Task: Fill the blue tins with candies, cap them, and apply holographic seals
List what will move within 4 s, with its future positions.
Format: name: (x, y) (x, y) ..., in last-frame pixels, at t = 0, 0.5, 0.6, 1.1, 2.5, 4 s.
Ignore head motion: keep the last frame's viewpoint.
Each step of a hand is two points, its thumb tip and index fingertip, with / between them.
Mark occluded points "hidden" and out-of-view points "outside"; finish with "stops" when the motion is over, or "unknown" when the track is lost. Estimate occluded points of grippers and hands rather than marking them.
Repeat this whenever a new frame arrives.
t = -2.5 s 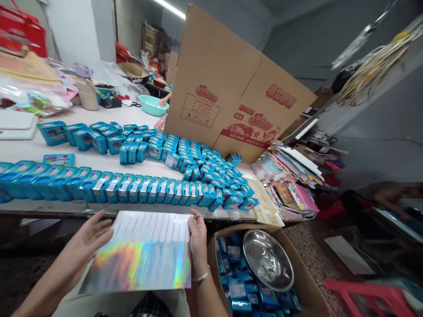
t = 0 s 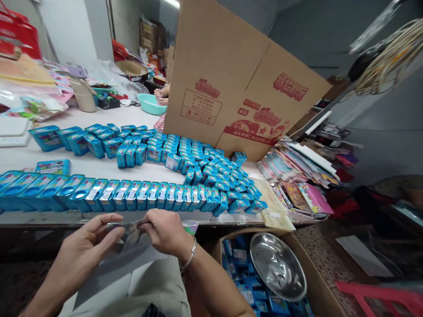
holographic seal sticker sheet: (131, 247) (135, 241) (145, 245) (139, 244) (83, 250) (87, 239)
left hand: (127, 228)/(123, 219) (125, 210)/(120, 219) (124, 211)/(126, 216) (105, 232)/(110, 219) (73, 217)/(88, 210) (76, 203)/(94, 215)
right hand: (138, 228)/(141, 225) (173, 220)/(181, 224) (178, 219)/(189, 224) (169, 220)/(182, 220) (75, 222)/(71, 225) (82, 182)/(77, 177)

